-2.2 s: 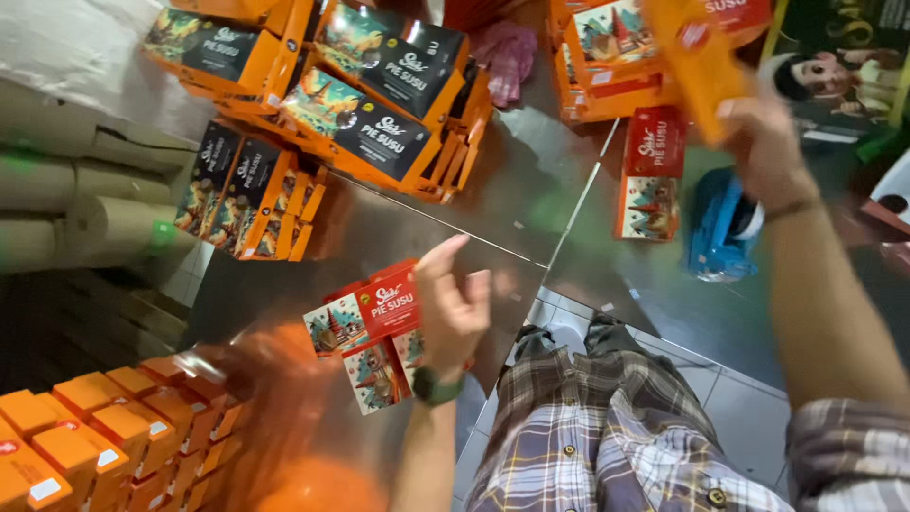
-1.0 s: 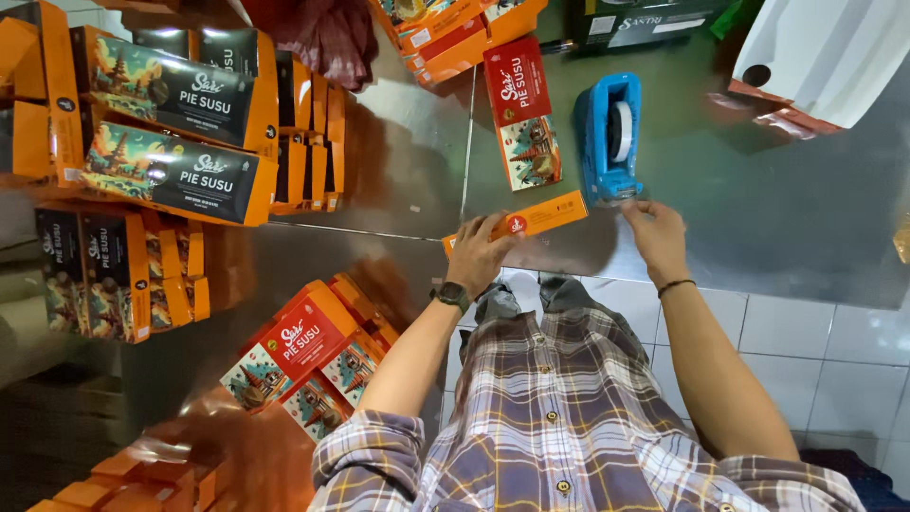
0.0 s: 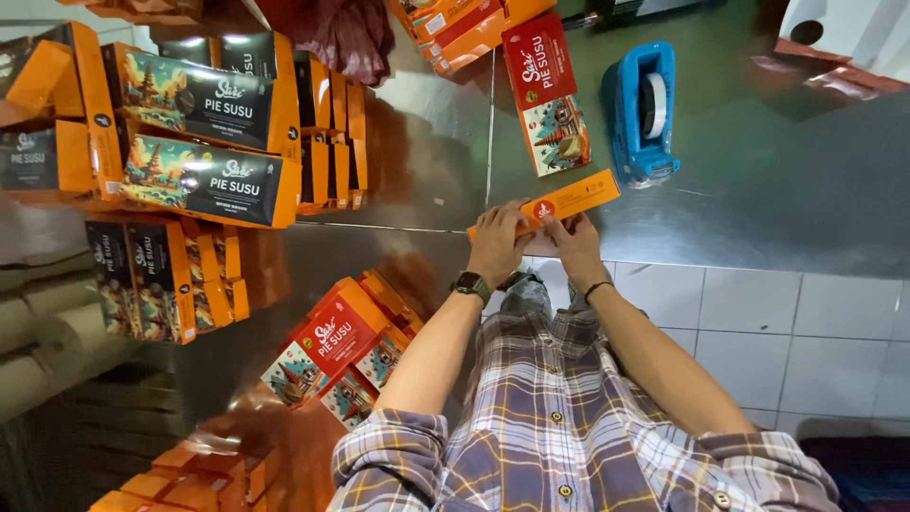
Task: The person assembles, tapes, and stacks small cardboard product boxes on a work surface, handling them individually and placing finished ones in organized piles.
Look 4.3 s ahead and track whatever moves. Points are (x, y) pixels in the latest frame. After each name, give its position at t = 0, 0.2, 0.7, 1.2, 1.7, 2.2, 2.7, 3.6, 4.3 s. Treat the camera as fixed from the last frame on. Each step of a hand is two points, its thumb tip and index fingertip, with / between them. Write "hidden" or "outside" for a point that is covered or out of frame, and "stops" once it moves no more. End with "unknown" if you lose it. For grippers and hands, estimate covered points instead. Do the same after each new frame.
red and orange Pie Susu box: (545, 208) (539, 203) (563, 231) (546, 210) (552, 220) (554, 217) (561, 184) (538, 204) (552, 218)
left hand: (537, 238)/(527, 231) (526, 234)/(516, 219) (560, 244)/(566, 214) (548, 236)/(554, 218) (566, 245)/(564, 233) (566, 246)/(562, 232) (474, 232)/(475, 215) (535, 237)/(534, 224) (546, 263)/(548, 259)
right hand: (539, 216)/(551, 222) (546, 224)/(562, 220) (621, 209)/(612, 216) (662, 174)/(662, 185) (595, 240)/(605, 216) (584, 224)/(593, 201) (636, 204)/(662, 167) (661, 176)/(661, 187) (557, 270)/(601, 186)

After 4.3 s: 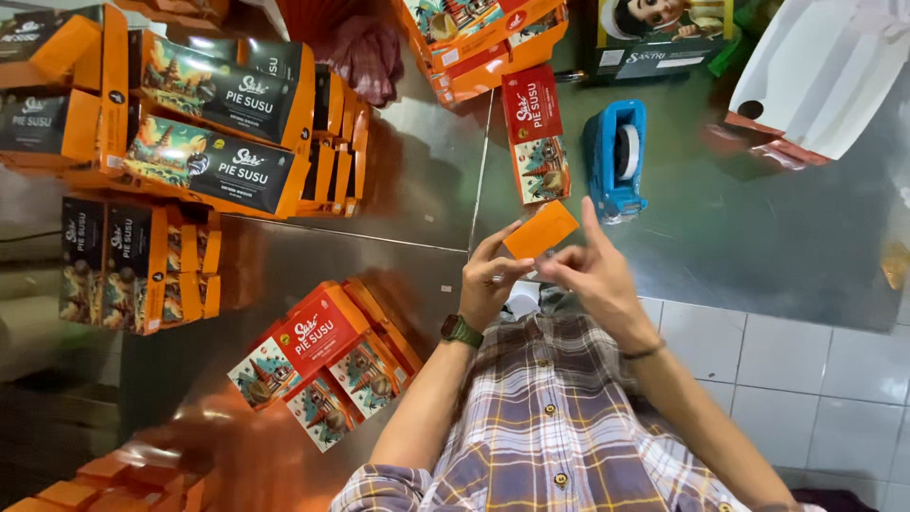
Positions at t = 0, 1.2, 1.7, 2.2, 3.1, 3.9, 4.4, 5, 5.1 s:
red and orange Pie Susu box: (540, 232) (371, 384) (345, 399) stops
red and orange Pie Susu box: (469, 14) (469, 14) (469, 14) (469, 14) (513, 23) (567, 285) (546, 239) stops
left hand: (532, 272)/(535, 267) (301, 442)/(315, 421) (285, 434)/(286, 434) (262, 495)/(253, 501) (350, 384)/(347, 371) (556, 303)/(564, 288) (534, 260)/(533, 253) stops
right hand: (543, 277)/(584, 209) (432, 361)/(418, 338) (393, 398)/(395, 356) (432, 219)/(415, 214) (512, 65)/outside (563, 301)/(551, 275) (631, 194)/(635, 206) (603, 258)/(602, 251) (579, 274)/(578, 258)

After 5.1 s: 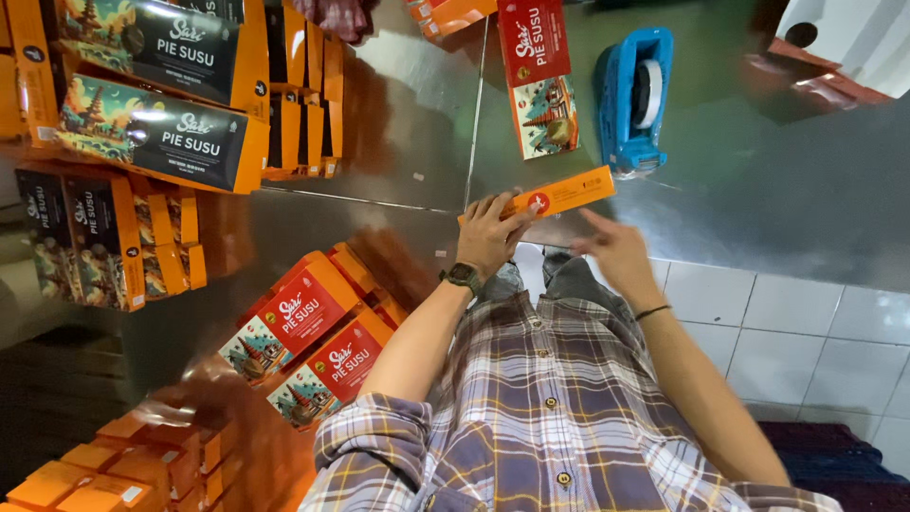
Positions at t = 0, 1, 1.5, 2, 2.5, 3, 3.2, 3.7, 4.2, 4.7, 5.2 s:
red and orange Pie Susu box: (537, 201) (532, 191) (556, 226) (541, 200) (546, 197) (550, 199) (538, 184) (571, 199) (530, 199) (527, 205) (540, 213)
left hand: (531, 228)/(534, 221) (527, 225)/(506, 212) (583, 241)/(576, 188) (549, 232)/(547, 216) (555, 230)/(556, 216) (558, 235)/(559, 223) (551, 217)/(542, 204) (548, 242)/(481, 172) (536, 233)/(535, 225) (524, 243)/(530, 230) (525, 263)/(524, 260)
right hand: (576, 245)/(576, 226) (535, 210)/(547, 213) (582, 238)/(594, 218) (650, 159)/(648, 168) (616, 220)/(616, 205) (564, 216)/(579, 177) (570, 209)/(579, 178) (559, 229)/(568, 207) (638, 144)/(641, 153) (655, 180)/(655, 197) (522, 246)/(530, 263)

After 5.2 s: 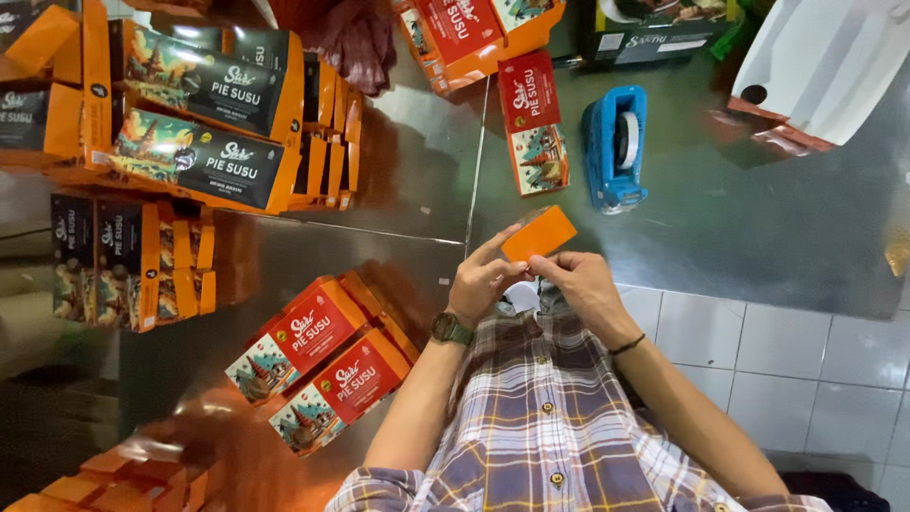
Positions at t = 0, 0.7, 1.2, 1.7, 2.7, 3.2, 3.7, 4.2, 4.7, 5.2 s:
red and orange Pie Susu box: (539, 236) (541, 279) (313, 349) (275, 395) stops
red and orange Pie Susu box: hidden hidden hidden hidden outside (507, 241) (537, 239) (540, 213) stops
left hand: (526, 278)/(526, 275) (524, 352)/(526, 348) (347, 371)/(275, 364) (305, 398)/(245, 396) unknown
right hand: (524, 260)/(531, 278) (536, 256)/(536, 256) (322, 327)/(307, 305) (383, 270)/(373, 261) outside (536, 260)/(528, 271) (642, 190)/(646, 186) (629, 206)/(630, 217) (549, 246)/(556, 241) (542, 224)/(547, 231)

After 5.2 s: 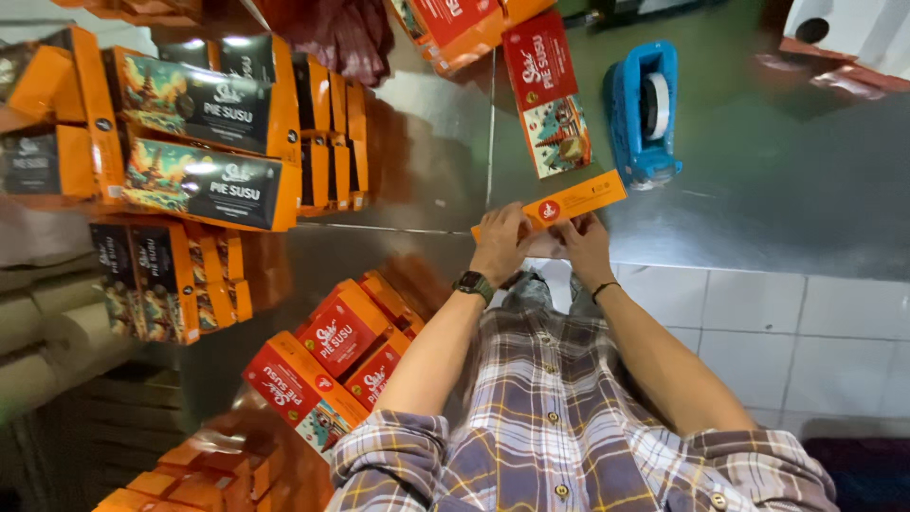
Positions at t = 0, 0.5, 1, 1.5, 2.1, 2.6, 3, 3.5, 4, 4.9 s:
red and orange Pie Susu box: (549, 208) (571, 228) (556, 219) (550, 223) (556, 228) (543, 207) (554, 234) (547, 220) (551, 213) (520, 264)
left hand: (540, 235)/(528, 228) (553, 253)/(524, 191) (562, 243)/(565, 227) (565, 247)/(559, 231) (569, 255)/(568, 247) (462, 245)/(455, 232) (560, 268)/(560, 246) (552, 249)/(550, 243) (545, 250)/(552, 235) (529, 313)/(530, 316)
right hand: (557, 212)/(565, 218) (605, 224)/(612, 203) (653, 142)/(658, 149) (656, 194)/(659, 195) (577, 240)/(597, 192) (600, 211)/(627, 181) (586, 249)/(583, 242) (658, 169)/(664, 186) (642, 214)/(642, 198) (535, 233)/(517, 233)

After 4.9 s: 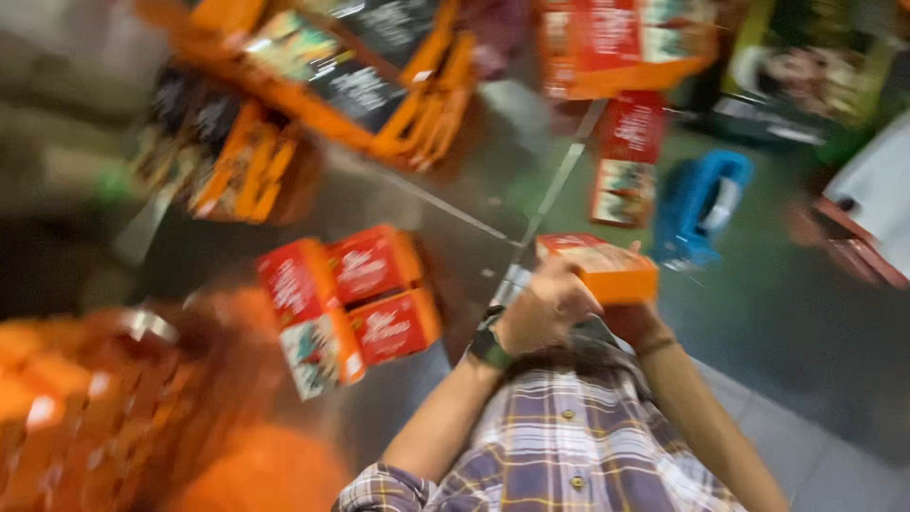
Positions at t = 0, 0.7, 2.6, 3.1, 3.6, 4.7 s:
red and orange Pie Susu box: (306, 316) (302, 300) hidden hidden hidden (331, 286)
red and orange Pie Susu box: (597, 270) (367, 290) hidden hidden hidden (386, 267)
red and orange Pie Susu box: (677, 24) hidden (774, 22) (650, 210) (604, 256) (603, 238)
left hand: (599, 308)/(604, 309) (344, 321)/(285, 297) (550, 236)/(548, 221) (565, 240)/(594, 230) (582, 250)/(596, 247) (590, 259)/(575, 253)
right hand: (613, 255)/(592, 250) (391, 314)/(410, 261) (730, 122)/(754, 93) (707, 309)/(678, 254) (719, 256)/(703, 272) (590, 254)/(607, 273)

